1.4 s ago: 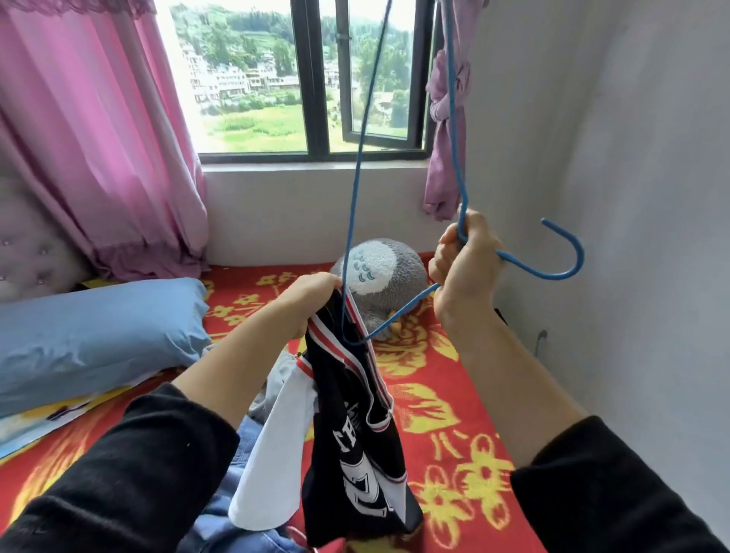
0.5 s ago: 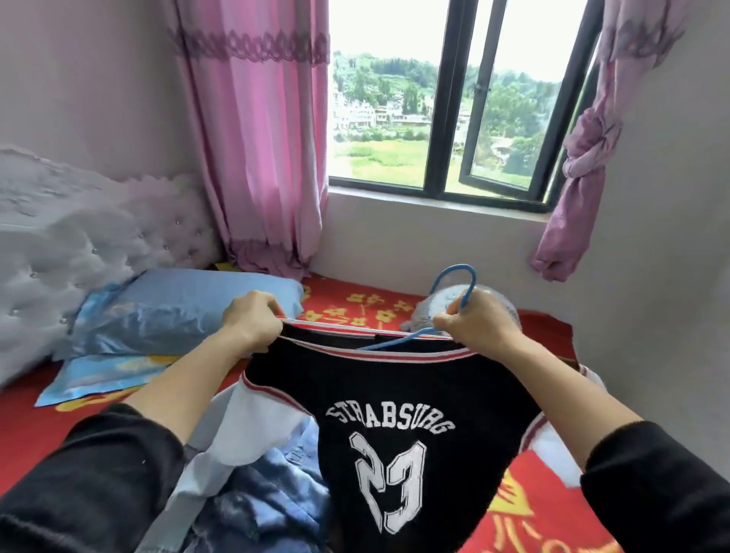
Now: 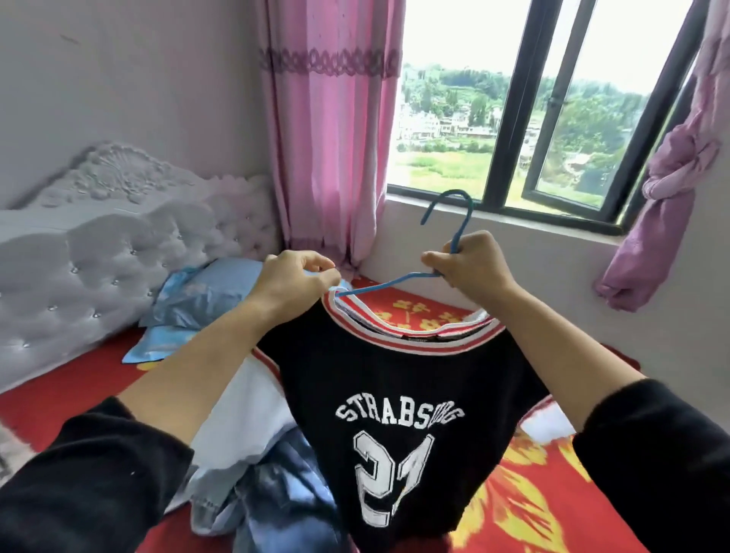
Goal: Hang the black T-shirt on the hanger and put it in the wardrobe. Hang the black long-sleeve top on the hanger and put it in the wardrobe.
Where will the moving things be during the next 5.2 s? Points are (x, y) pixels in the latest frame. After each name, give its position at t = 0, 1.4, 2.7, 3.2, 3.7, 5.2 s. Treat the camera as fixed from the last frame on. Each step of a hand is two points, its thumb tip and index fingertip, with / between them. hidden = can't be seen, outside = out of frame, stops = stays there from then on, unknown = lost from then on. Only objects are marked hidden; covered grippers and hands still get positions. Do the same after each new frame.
black number 23 T-shirt: (394, 428) outside outside outside outside outside

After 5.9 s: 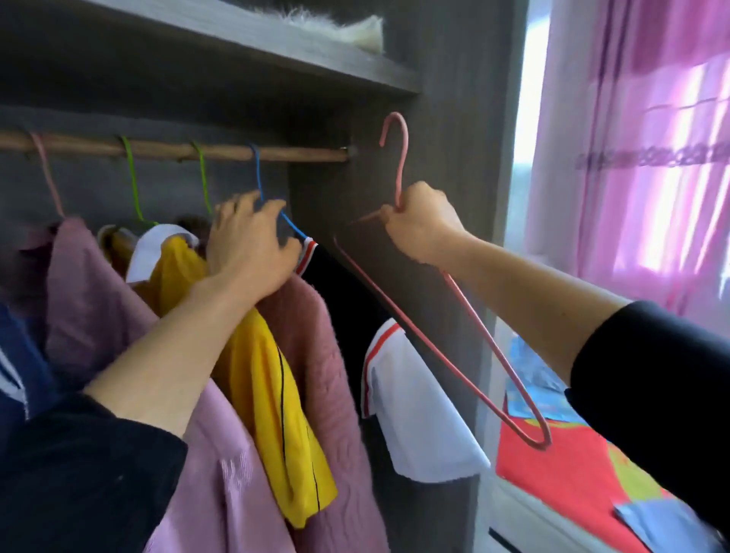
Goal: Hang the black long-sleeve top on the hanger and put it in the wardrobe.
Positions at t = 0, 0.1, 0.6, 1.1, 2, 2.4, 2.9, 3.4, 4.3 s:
pink hanger: (428, 285) (467, 338) hidden hidden hidden hidden hidden hidden hidden
left hand: (293, 237)/(279, 202) (322, 270)/(312, 239) outside unknown
right hand: (388, 205)/(395, 218) (422, 232)/(430, 258) unknown

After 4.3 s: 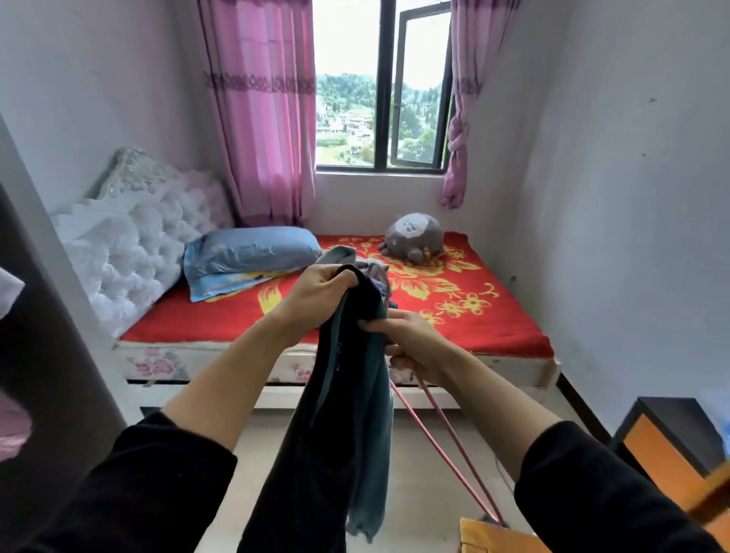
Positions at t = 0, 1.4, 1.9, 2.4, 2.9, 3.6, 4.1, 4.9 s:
pink hanger: (428, 410) (471, 300) (422, 252) (362, 336) (367, 365) (285, 318) (225, 301) (83, 257)
black and teal long-sleeve top: (336, 416) (368, 427) (354, 453) (336, 458) (333, 450) (305, 480) (266, 451) (158, 353)
left hand: (358, 277)/(370, 293) (383, 286)/(390, 297) (342, 303)/(354, 316) (251, 321)/(262, 317) (172, 365)/(197, 348) (218, 353)/(221, 336) (100, 365)/(111, 359) outside
right hand: (359, 327)/(357, 329) (506, 246)/(483, 270) (450, 250)/(452, 276) (404, 325)/(413, 361) (376, 347)/(400, 376) (285, 298)/(296, 317) (241, 286)/(255, 296) (94, 257)/(118, 268)

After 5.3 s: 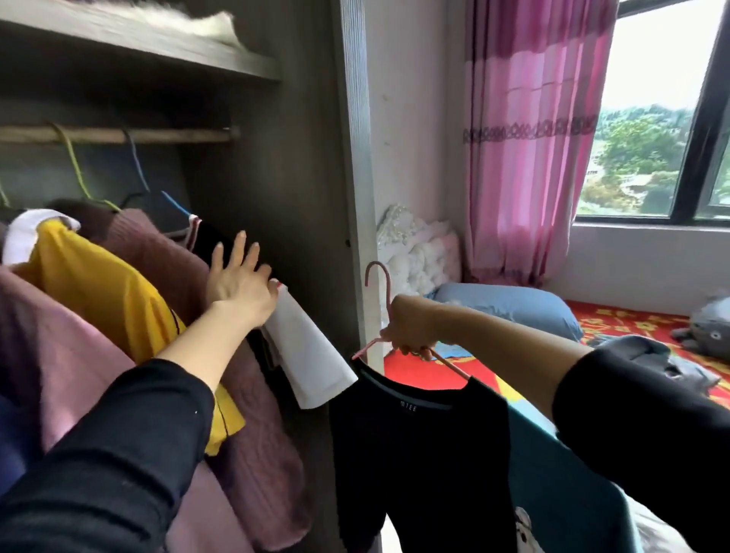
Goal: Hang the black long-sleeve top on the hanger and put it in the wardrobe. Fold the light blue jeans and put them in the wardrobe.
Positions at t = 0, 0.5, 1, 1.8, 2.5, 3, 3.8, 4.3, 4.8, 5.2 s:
pink hanger: (399, 348) (294, 249) (215, 162) (193, 184) (229, 189) hidden hidden hidden hidden hidden
black and teal long-sleeve top: (451, 479) (350, 374) (283, 274) (277, 294) (297, 294) hidden hidden hidden hidden hidden
light blue ripped jeans: (627, 348) (627, 348) (627, 348) (627, 348) (627, 348) (627, 348) (627, 348) (627, 348) (624, 361) (666, 337)
left hand: (277, 275)/(265, 266) (238, 255)/(228, 262) (197, 217)/(179, 189) (192, 215)/(165, 194) (368, 274)/(361, 261) (612, 350)/(594, 336) (653, 334)/(643, 331) (634, 369)/(619, 362) (621, 369)/(621, 372) (636, 339)/(641, 337)
right hand: (393, 331)/(405, 346) (292, 239)/(296, 240) (215, 155)/(219, 154) (209, 197)/(207, 192) (416, 281)/(413, 267) (672, 367)/(665, 352) (704, 348)/(704, 345) (663, 354)/(663, 339) (650, 365)/(658, 363) (696, 333)/(699, 328)

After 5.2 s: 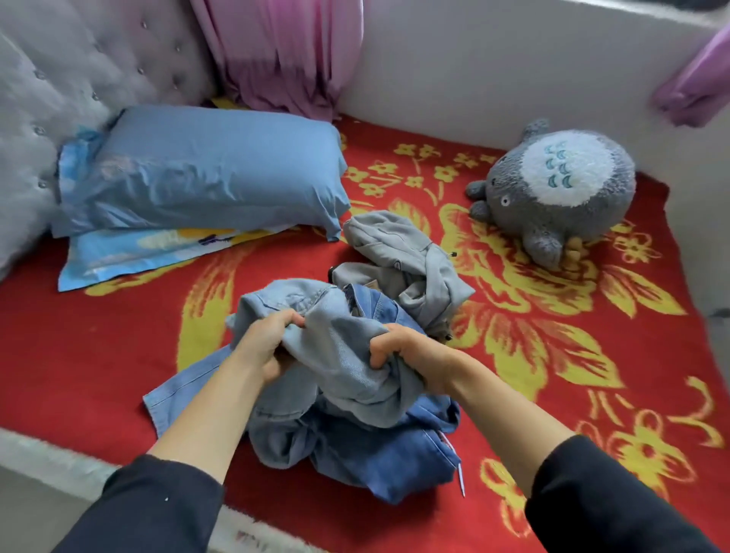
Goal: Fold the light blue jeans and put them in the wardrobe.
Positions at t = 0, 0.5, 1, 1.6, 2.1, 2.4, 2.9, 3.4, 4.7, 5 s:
light blue ripped jeans: (325, 359) (462, 383) outside outside outside outside outside outside (586, 459) (572, 467)
left hand: (304, 324)/(311, 324) (456, 445)/(480, 404) outside outside outside outside outside outside outside outside
right hand: (372, 367)/(378, 358) (549, 319)/(519, 307) outside outside outside outside unknown

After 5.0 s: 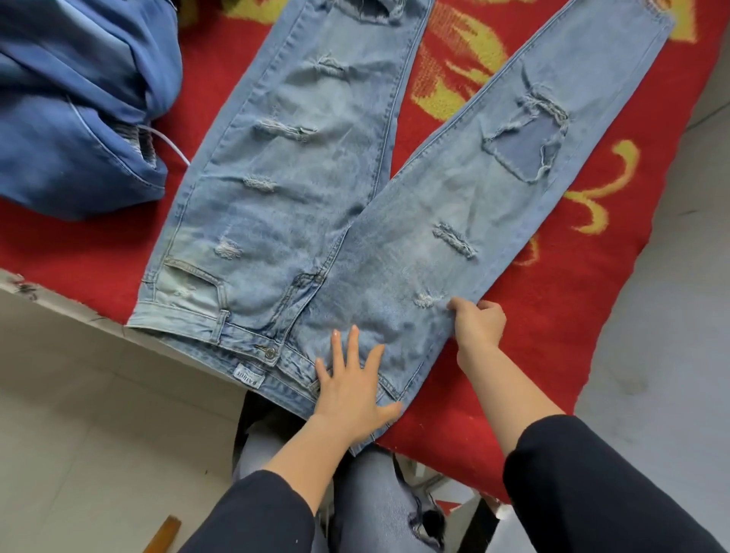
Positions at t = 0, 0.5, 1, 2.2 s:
light blue ripped jeans: (354, 217) (303, 182) (307, 139) (333, 153)
left hand: (402, 401)/(379, 339) (260, 319)/(263, 317) (163, 272)/(155, 260) (289, 141)/(285, 105)
right hand: (445, 300)/(462, 302) (368, 186)/(380, 180) (294, 213)/(329, 201) (395, 87)/(417, 113)

